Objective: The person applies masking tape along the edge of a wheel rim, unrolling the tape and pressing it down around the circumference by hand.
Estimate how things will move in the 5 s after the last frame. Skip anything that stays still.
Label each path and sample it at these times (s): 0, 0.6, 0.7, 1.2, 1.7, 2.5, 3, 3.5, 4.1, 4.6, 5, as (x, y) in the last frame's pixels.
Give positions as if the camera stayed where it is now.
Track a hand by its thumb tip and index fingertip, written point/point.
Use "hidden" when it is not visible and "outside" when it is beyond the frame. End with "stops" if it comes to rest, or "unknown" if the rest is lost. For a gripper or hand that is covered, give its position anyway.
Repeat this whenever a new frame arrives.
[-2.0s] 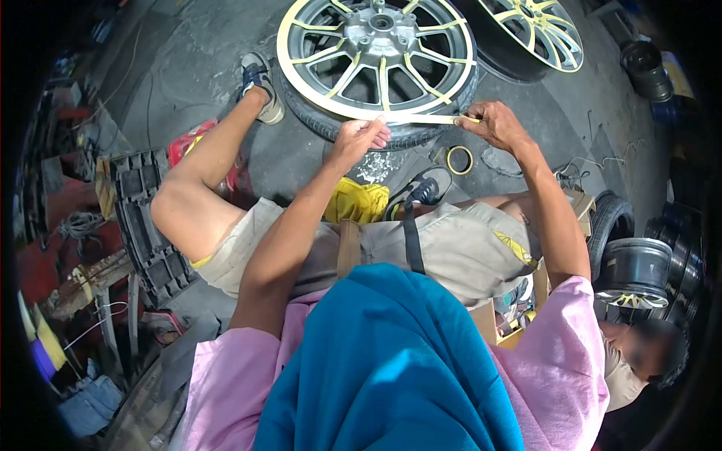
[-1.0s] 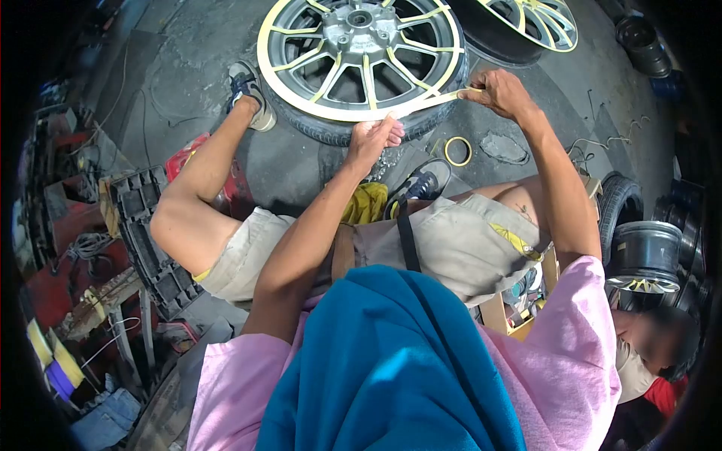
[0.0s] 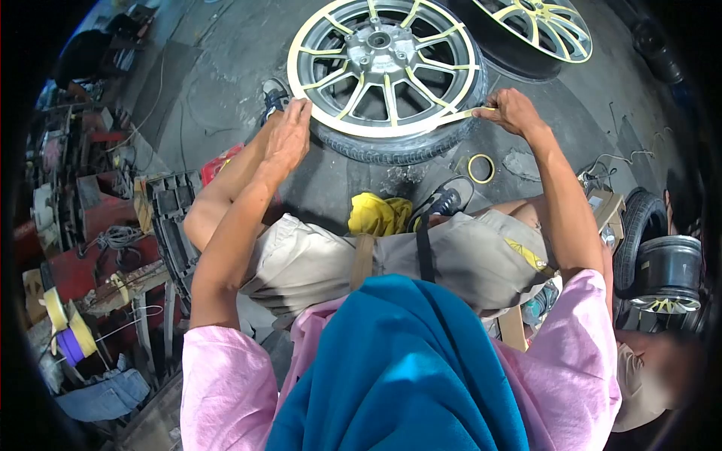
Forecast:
yellow masking tape roll with red core: (495, 113) (497, 113) (497, 113) (499, 107) (459, 84) (449, 82) (449, 82) (449, 82) (389, 120) (395, 153) (419, 144)
left hand: (304, 121)/(310, 99) (428, 152)/(427, 125) (437, 146)/(436, 119) (307, 140)/(313, 110) (285, 108)/(293, 79) (294, 64)/(293, 72) (293, 52)/(294, 61) (304, 5)/(308, 7) (287, 60)/(281, 70) (306, 111)/(316, 126) (332, 123)/(338, 134)
right hand: (476, 112)/(498, 110) (476, 114)/(497, 108) (476, 114)/(498, 110) (470, 91)/(500, 101) (448, 101)/(456, 82) (452, 47)/(464, 40) (460, 23)/(472, 39) (454, 64)/(465, 88) (381, 130)/(387, 115) (381, 157)/(393, 147) (403, 143)/(430, 151)

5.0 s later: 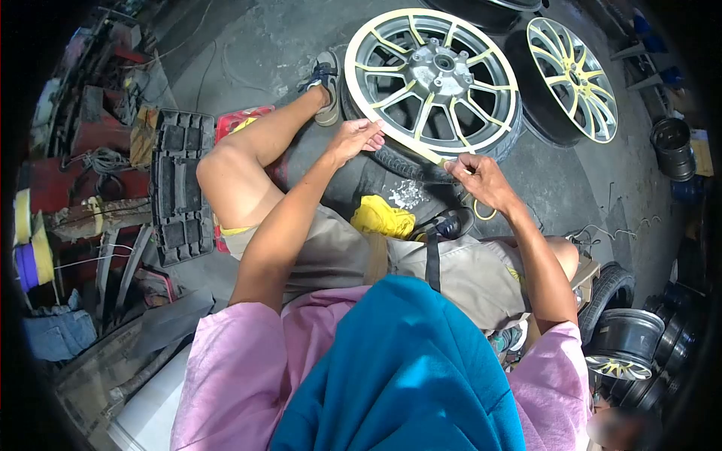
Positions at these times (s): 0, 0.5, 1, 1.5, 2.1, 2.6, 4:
yellow masking tape roll with red core: (460, 169) (471, 181) (464, 194) (481, 177) (495, 173) (512, 168) (525, 155)
left hand: (382, 120)/(381, 132) (371, 108)/(374, 123) (375, 111)/(377, 124) (385, 125)/(387, 138) (410, 142)/(412, 156) (424, 148)/(426, 162) (355, 85)/(352, 98)
right hand: (449, 164)/(467, 178) (458, 177)/(479, 186) (450, 189)/(474, 200) (468, 172)/(486, 182) (484, 170)/(499, 178) (498, 164)/(515, 170) (509, 149)/(524, 154)

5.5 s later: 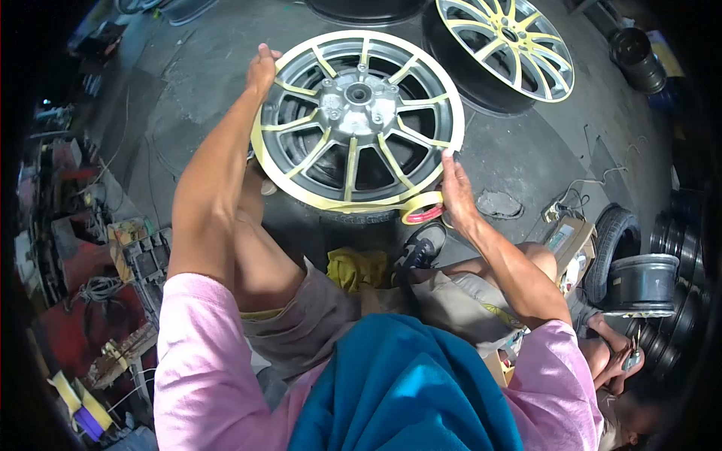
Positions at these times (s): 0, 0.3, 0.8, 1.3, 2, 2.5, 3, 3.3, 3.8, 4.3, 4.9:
yellow masking tape roll with red core: (423, 209) (423, 209) (420, 233) (426, 249) (434, 229) (430, 256) (438, 228) (439, 230) (449, 214) (459, 193) (475, 175)
left hand: (266, 43)/(278, 53) (262, 54)/(265, 59) (287, 181)/(292, 193) (321, 204)/(331, 211) (328, 208)/(338, 216) (299, 194)/(312, 203) (313, 203)/(322, 211) (326, 208)/(336, 214) (348, 213)/(357, 220) (369, 213)/(376, 222) (392, 208)/(398, 217)
right hand: (447, 150)/(436, 168) (432, 159)/(432, 176) (400, 216)/(414, 234) (407, 250)/(437, 252) (420, 230)/(446, 228) (410, 255)/(433, 262) (423, 232)/(444, 234) (424, 236)/(445, 236) (435, 217)/(459, 217) (445, 197)/(470, 194) (460, 179)/(478, 174)

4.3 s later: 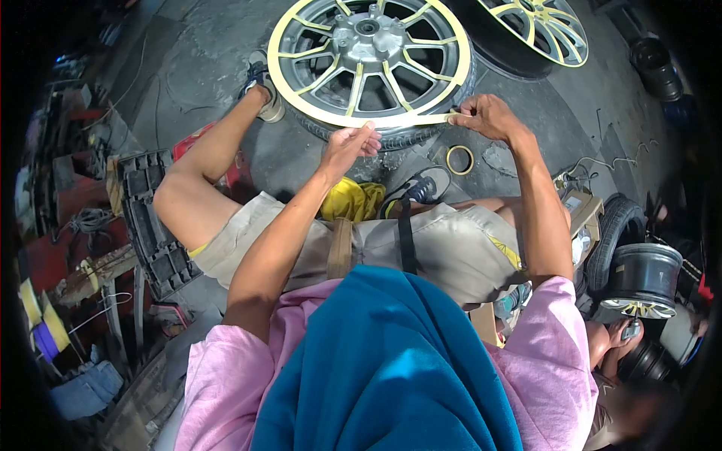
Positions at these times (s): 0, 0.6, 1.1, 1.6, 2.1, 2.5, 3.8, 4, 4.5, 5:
yellow masking tape roll with red core: (466, 116) (482, 102) (488, 99) (489, 86) (493, 85) (495, 79) (490, 63) (490, 55) (490, 55) (481, 43)
left hand: (372, 122)/(377, 137) (395, 121)/(401, 135) (436, 137)/(423, 145) (410, 119)/(389, 115) (425, 118)/(404, 112) (426, 117)/(406, 110) (452, 101)/(432, 95) (456, 102)/(436, 92) (459, 96)/(438, 90) (465, 90)/(444, 83)
right hand: (451, 117)/(477, 120) (467, 103)/(486, 104) (476, 100)/(489, 97) (477, 84)/(491, 78) (483, 83)/(494, 76) (484, 80)/(495, 71) (490, 66)/(499, 61) (490, 56)/(499, 54) (491, 58)/(498, 54) (479, 43)/(483, 38)

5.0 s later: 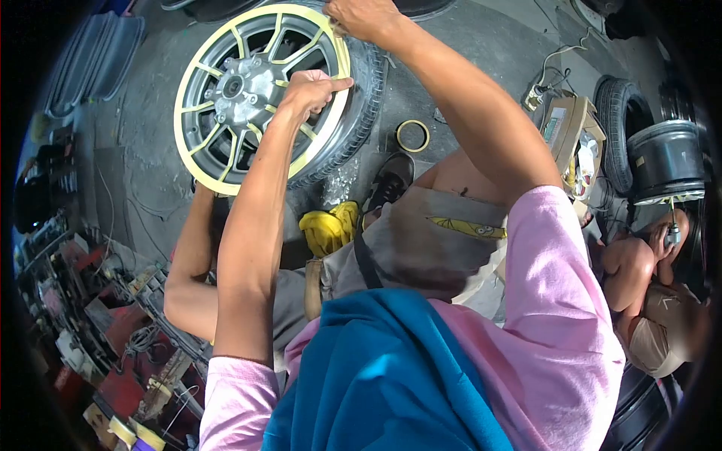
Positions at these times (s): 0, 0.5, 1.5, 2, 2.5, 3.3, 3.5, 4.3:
yellow masking tape roll with red core: (340, 20) (346, 18) (316, 11) (381, 87) (419, 143) (425, 146) stops
left hand: (356, 79)/(332, 87) (355, 73)/(330, 80) (353, 62)/(325, 71) (345, 59)/(329, 74) (336, 219)/(327, 194) (262, 214)/(241, 190) (247, 211)/(225, 190) (217, 202)/(196, 181)
right hand: (338, 20)/(339, 13) (343, 16)/(348, 10) (328, 13)/(317, 2) outside (433, 138)/(435, 130) (291, 205)/(276, 188) (274, 211)/(253, 194) (285, 205)/(261, 190)

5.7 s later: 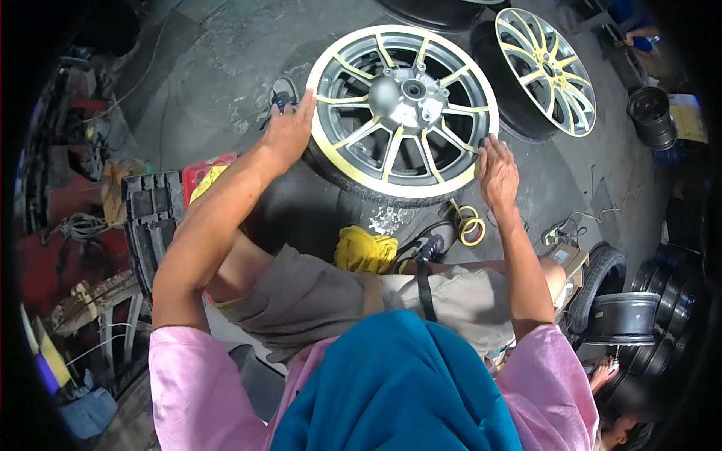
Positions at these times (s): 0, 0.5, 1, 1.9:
left hand: (294, 125)/(309, 94) (332, 53)/(321, 59) (390, 32)/(371, 36) (315, 119)/(311, 128)
right hand: (483, 148)/(487, 141) (474, 70)/(487, 79) (408, 31)/(426, 34) (482, 144)/(472, 161)

